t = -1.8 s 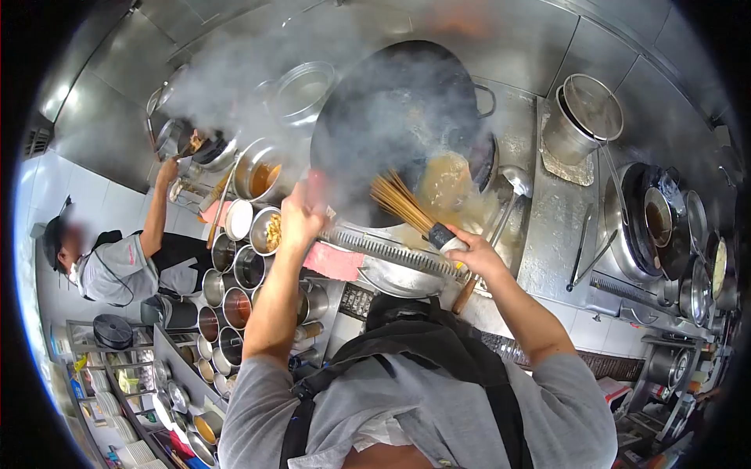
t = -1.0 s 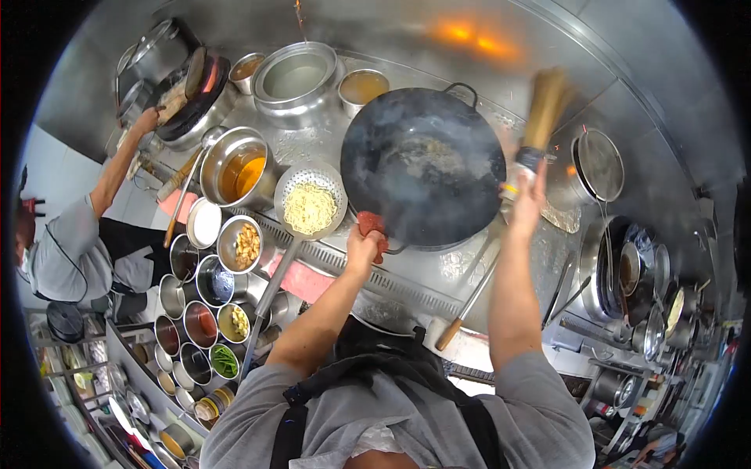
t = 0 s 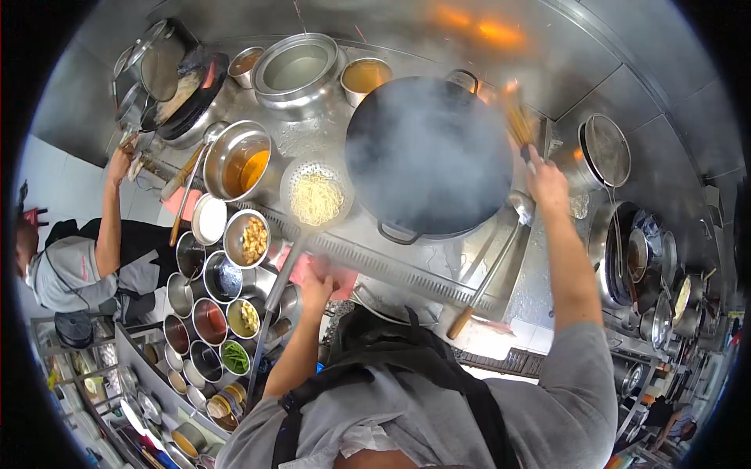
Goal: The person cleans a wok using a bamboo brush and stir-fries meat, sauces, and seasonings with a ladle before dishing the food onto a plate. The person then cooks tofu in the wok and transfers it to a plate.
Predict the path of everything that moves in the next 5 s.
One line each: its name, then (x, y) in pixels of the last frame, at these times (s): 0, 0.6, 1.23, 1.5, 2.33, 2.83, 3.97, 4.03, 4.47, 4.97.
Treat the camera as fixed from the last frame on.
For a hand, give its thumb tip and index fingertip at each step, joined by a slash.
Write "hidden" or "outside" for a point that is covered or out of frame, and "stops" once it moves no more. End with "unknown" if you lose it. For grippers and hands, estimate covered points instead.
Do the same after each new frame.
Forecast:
bamboo wok brush: (520, 127) (557, 143) hidden hidden (494, 299) stops
long steel ladle with wooden grip: (499, 258) (499, 258) hidden hidden (511, 222) (511, 220) hidden hidden (458, 290) (477, 234)
small steel bowl: hidden hidden outside outside (287, 254) (438, 153) outside outside outside outside
chopped green vegetables and seasonings: hidden hidden outside outside (275, 255) (395, 285) stops
left hand: (329, 271)/(311, 262) (328, 295)/(301, 286) outside outside (269, 296)/(262, 289) (404, 163)/(402, 160) outside outside outside outside
right hand: (527, 175)/(530, 153) (562, 181)/(571, 162) (450, 322)/(459, 303) (439, 314)/(446, 300) (531, 308)/(536, 290) (542, 312)/(547, 292) (439, 352)/(436, 330) (440, 353)/(436, 332) (458, 362)/(458, 345) (491, 298)/(491, 274)

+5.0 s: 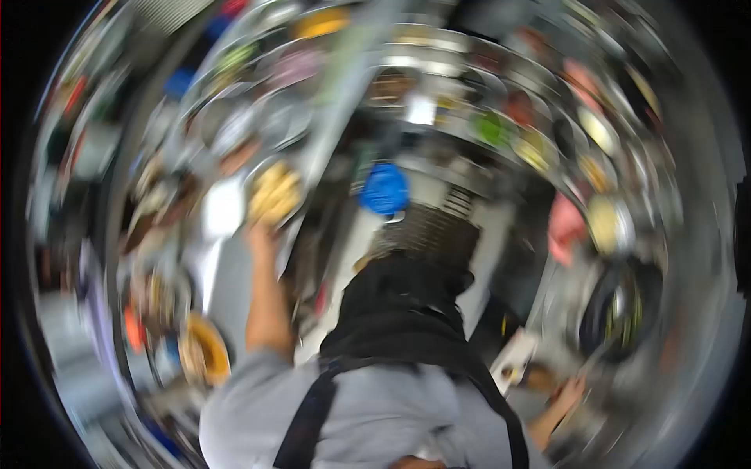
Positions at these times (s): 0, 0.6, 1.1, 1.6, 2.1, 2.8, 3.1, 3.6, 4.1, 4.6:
dark red cloth: (564, 234) (564, 234) (564, 234) (564, 234) (564, 234) (564, 234) (579, 238) (585, 248) (481, 234) (400, 208)
long steel ladle with wooden grip: (596, 354) (606, 359) (592, 379) (624, 374) (614, 374) (601, 373) (627, 366) (620, 367) (639, 291) (552, 145)
steel bowl: (275, 191) (580, 226) (647, 303) (618, 253) (206, 282) hidden hidden hidden (199, 273) (199, 273)
fried tofu cubes: (275, 193) (565, 214) (619, 292) (619, 309) (619, 309) (619, 309) (619, 309) (608, 305) (621, 310) (621, 310)
chopped green vegetables and seasonings: (622, 311) (641, 325) (631, 315) (631, 315) (631, 315) (631, 315) (631, 315) (627, 313) stops
left hand: (273, 222)/(274, 220) (568, 228)/(571, 212) (639, 290)/(641, 288) (581, 242)/(583, 225) (226, 304)/(225, 307) (561, 241)/(563, 222) (570, 251)/(573, 230) (590, 254)/(589, 248) (487, 243)/(481, 235) (406, 212)/(395, 203)
right hand: (575, 376)/(584, 371) (568, 398)/(581, 391) (547, 428)/(566, 418) (582, 393)/(586, 391) (598, 340)/(591, 338) (560, 410)/(573, 405) (593, 382)/(603, 382) (579, 411)/(596, 404) (592, 343)/(605, 334) (562, 205)/(568, 183)

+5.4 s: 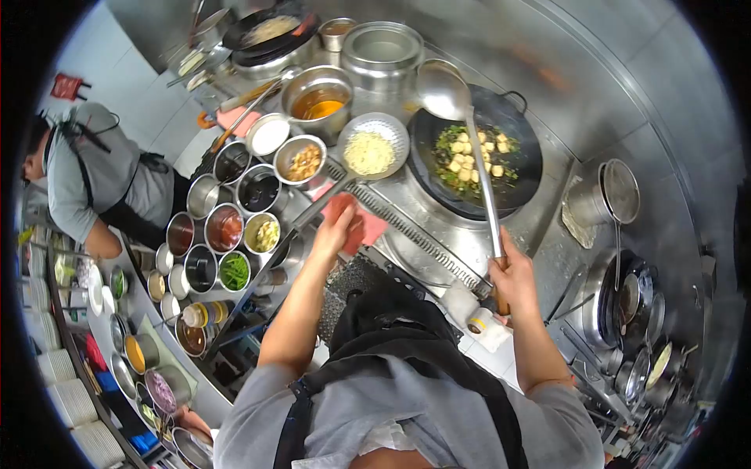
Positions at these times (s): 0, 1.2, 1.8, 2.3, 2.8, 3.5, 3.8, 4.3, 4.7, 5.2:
large black wok: (476, 150) (463, 162) (475, 205) (472, 377) outside outside outside outside outside outside
dark red cloth: (345, 220) (416, 207) (398, 272) (405, 400) outside outside outside outside outside outside
long steel ladle with wooden grip: (480, 170) (485, 253) (542, 344) (413, 458) outside (196, 444) (206, 423) outside outside (187, 433)
fried tofu cubes: (473, 156) (454, 168) (488, 195) (465, 407) outside outside (224, 460) stops
chopped green vegetables and seasonings: (472, 162) (457, 178) (475, 228) (477, 406) outside outside outside outside outside outside
left hand: (353, 209)/(356, 207) (425, 203)/(424, 198) (406, 278)/(411, 262) (408, 404)/(420, 394) outside outside outside outside outside outside
right hand: (494, 262)/(502, 228) (503, 340)/(515, 315) (469, 415)/(500, 403) outside/(389, 465) outside (182, 412)/(186, 416) (206, 380)/(199, 394) (186, 420)/(184, 439) (195, 430)/(198, 450) (152, 384)/(159, 407)

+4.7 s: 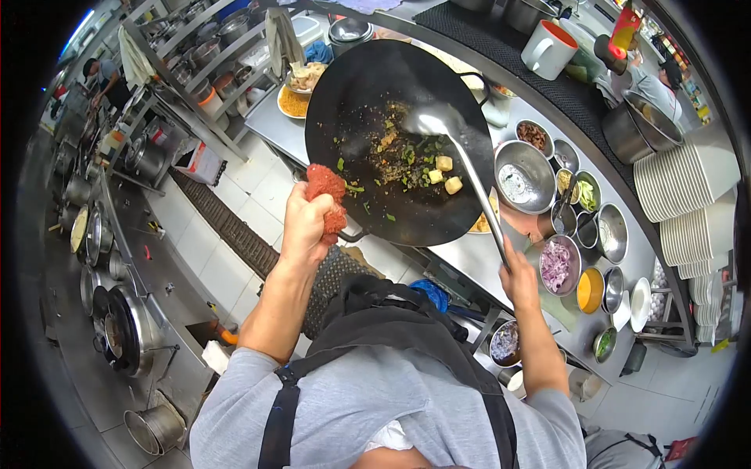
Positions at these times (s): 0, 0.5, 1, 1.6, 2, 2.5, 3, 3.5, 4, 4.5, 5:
large black wok: (399, 142) (412, 131) (402, 127) (390, 144) (389, 136) (393, 131) (344, 145) (161, 324) (236, 456) outside outside
dark red cloth: (327, 197) (365, 182) (350, 184) (320, 212) (322, 203) (326, 197) (264, 232) (186, 433) outside outside (337, 465)
long steel ladle with wooden grip: (475, 182) (527, 244) (520, 208) (465, 239) (499, 250) (509, 248) (495, 212) (207, 299) (178, 385) outside outside
chopped green vegetables and seasonings: (401, 155) (408, 140) (402, 135) (380, 143) (388, 149) (388, 145) (343, 155) (172, 334) (229, 456) outside outside
left hand: (333, 198)/(325, 182) (369, 178)/(358, 169) (356, 183)/(347, 171) (323, 213)/(317, 199) (326, 204)/(320, 191) (332, 197)/(323, 184) (267, 235)/(260, 215) (188, 434)/(182, 425) outside outside (326, 461)/(337, 467)
right hand: (508, 271)/(509, 241) (559, 315)/(556, 290) (540, 295)/(545, 265) (504, 318)/(502, 290) (532, 328)/(531, 302) (539, 319)/(538, 297) (521, 309)/(526, 287) (290, 321)/(265, 305) (212, 360)/(196, 360) (193, 434)/(187, 444) outside

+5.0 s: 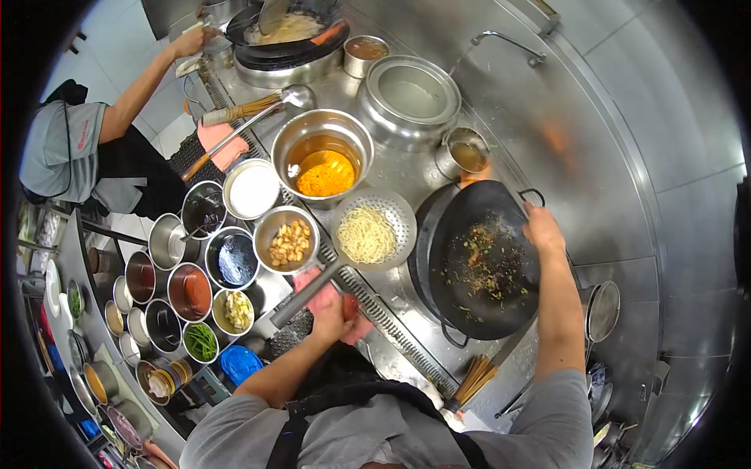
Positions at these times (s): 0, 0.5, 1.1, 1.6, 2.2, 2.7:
long steel ladle with wooden grip: (505, 188) (428, 122) (566, 296) (550, 285) (431, 131) (554, 284)
left hand: (361, 321)/(351, 302) (340, 319)/(338, 302) (344, 313)/(339, 298) (342, 315)/(334, 301) (342, 314)/(337, 300) (366, 313)/(362, 306)
right hand: (529, 224)/(525, 210) (444, 153)/(443, 156) (557, 326)/(555, 322) (538, 331)/(548, 311) (444, 148)/(442, 152) (543, 320)/(541, 310)

